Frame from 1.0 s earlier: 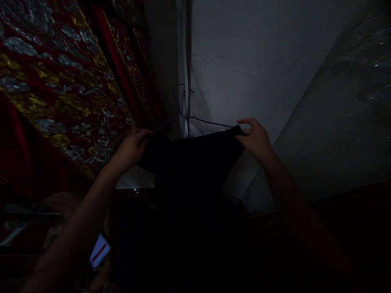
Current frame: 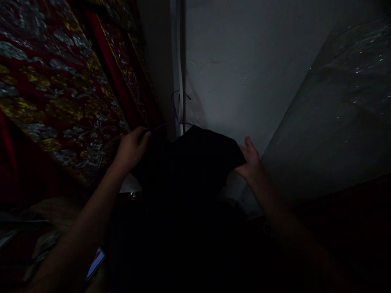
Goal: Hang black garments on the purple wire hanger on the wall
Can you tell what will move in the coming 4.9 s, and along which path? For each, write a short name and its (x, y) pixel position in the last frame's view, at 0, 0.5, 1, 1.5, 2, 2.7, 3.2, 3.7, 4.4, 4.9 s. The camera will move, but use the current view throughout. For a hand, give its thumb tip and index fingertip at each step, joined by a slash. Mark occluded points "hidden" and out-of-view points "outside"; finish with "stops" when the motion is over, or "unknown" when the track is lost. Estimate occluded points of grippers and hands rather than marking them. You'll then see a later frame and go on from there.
purple wire hanger: (181, 136) (155, 161) (183, 170) (197, 139) (181, 136) (184, 137) stops
black short-sleeved garment: (183, 199) (173, 214) (184, 219) (181, 202) (181, 201) (177, 204) (176, 203) (181, 201) (179, 202) (182, 204)
left hand: (151, 132)/(152, 132) (153, 145)/(155, 138) (196, 158)/(193, 156) (148, 159)/(160, 163) (162, 189)/(154, 185) (166, 202)/(161, 195) (153, 203)/(133, 202) (181, 202)/(174, 189) (178, 184)/(182, 177) (185, 146)/(187, 148)
right hand: (241, 133)/(218, 142) (192, 194)/(184, 186) (180, 187)/(189, 156) (207, 163)/(224, 135) (205, 162)/(209, 125) (183, 194)/(183, 202) (186, 200)/(186, 208) (181, 203)/(179, 210) (196, 147)/(193, 154) (190, 153)/(189, 162)

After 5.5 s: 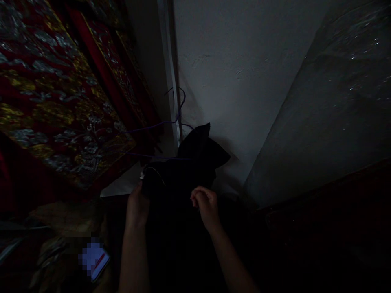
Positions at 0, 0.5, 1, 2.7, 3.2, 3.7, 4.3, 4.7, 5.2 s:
purple wire hanger: (176, 138) (176, 138) (176, 138) (181, 136) (182, 136) (154, 157) (149, 177) (166, 120) (174, 138)
black short-sleeved garment: (176, 213) (187, 237) (190, 219) (189, 202) (188, 199) (173, 227) (177, 229) (173, 185) (185, 199)
left hand: (142, 181)/(144, 179) (178, 181)/(179, 183) (170, 203)/(171, 202) (161, 134)/(159, 132) (140, 143)/(141, 142) (167, 133)/(179, 134) (148, 165)/(143, 174) (157, 162)/(161, 154) (182, 194)/(180, 197)
right hand: (195, 193)/(192, 200) (180, 195)/(176, 191) (199, 147)/(190, 143) unknown

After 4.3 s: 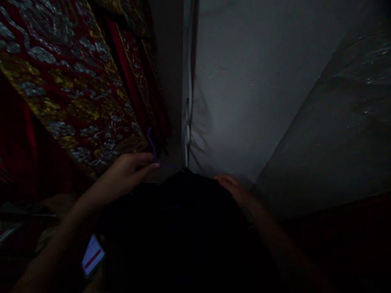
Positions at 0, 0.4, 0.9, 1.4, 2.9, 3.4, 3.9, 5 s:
purple wire hanger: (160, 177) (180, 125) (185, 142) (191, 142) stops
black short-sleeved garment: (183, 232) (181, 188) (189, 203) (185, 203) (186, 204) (180, 204) (184, 215) (187, 229)
left hand: (161, 165)/(154, 174) (168, 163)/(173, 156) (186, 198)/(184, 201) (185, 209)/(187, 203) (191, 153)/(194, 154) unknown

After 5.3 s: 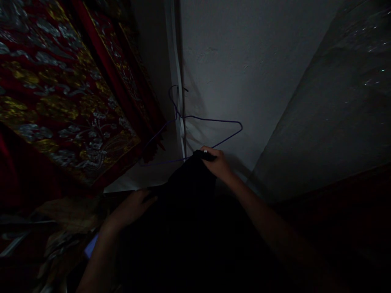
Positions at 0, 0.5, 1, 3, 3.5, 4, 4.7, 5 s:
purple wire hanger: (186, 136) (193, 135) (191, 135) (174, 172) (187, 156) (197, 126) (190, 137) (188, 135)
black short-sleeved garment: (183, 221) (181, 214) (178, 212) (179, 222) (182, 215) (189, 189) (190, 200) (179, 201)
left hand: (159, 198)/(158, 199) (151, 155)/(148, 160) (149, 150)/(150, 147) (190, 158)/(194, 163) (168, 149)/(176, 153) (139, 148)/(136, 144) (167, 181)/(158, 174) (171, 187)/(166, 181)
right hand: (201, 158)/(199, 159) (202, 157)/(207, 162) (198, 158)/(201, 163) (192, 164)/(186, 159) (229, 146)/(228, 152) (241, 123)/(234, 130) (239, 171)/(250, 167) (180, 186)/(176, 200)

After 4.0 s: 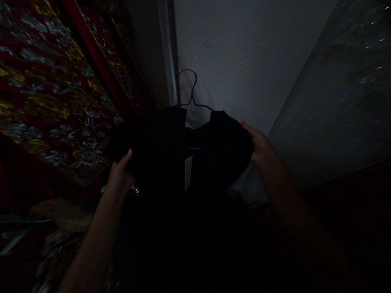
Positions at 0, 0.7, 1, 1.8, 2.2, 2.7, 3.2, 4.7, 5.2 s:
purple wire hanger: (192, 124) (186, 136) stops
black short-sleeved garment: (185, 187) (186, 198) (175, 198) (175, 198) (175, 197) (178, 201) (182, 203) (176, 202) (184, 201)
left hand: (134, 147)/(131, 143) (163, 179)/(155, 172) (167, 185)/(163, 179) (168, 187)/(163, 181) (169, 191)/(163, 184) (157, 190)/(136, 187) (180, 194)/(176, 188) (179, 200)/(177, 197) (186, 204)/(186, 207)
right hand: (237, 120)/(230, 128) (234, 168)/(246, 164) (177, 184)/(173, 198) (185, 187)/(179, 202) (188, 162)/(188, 175) (183, 181)/(181, 193) (182, 187)/(178, 201) (184, 197)/(182, 199) (186, 204)/(185, 208)

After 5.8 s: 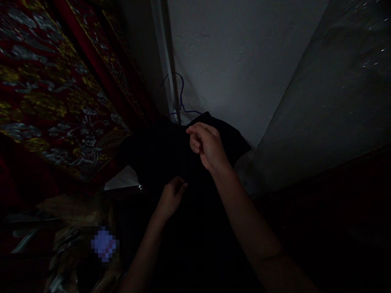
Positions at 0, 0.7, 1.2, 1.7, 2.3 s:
black short-sleeved garment: (183, 195) (183, 195) (181, 195) (184, 202) (189, 227)
left hand: (187, 183)/(187, 185) (179, 146)/(182, 147) (147, 127)/(149, 131) (156, 174)/(156, 177) (183, 173)/(185, 172)
right hand: (191, 127)/(189, 133) (185, 146)/(189, 152) (186, 162)/(187, 166) (199, 176)/(199, 182) (182, 191)/(179, 185)

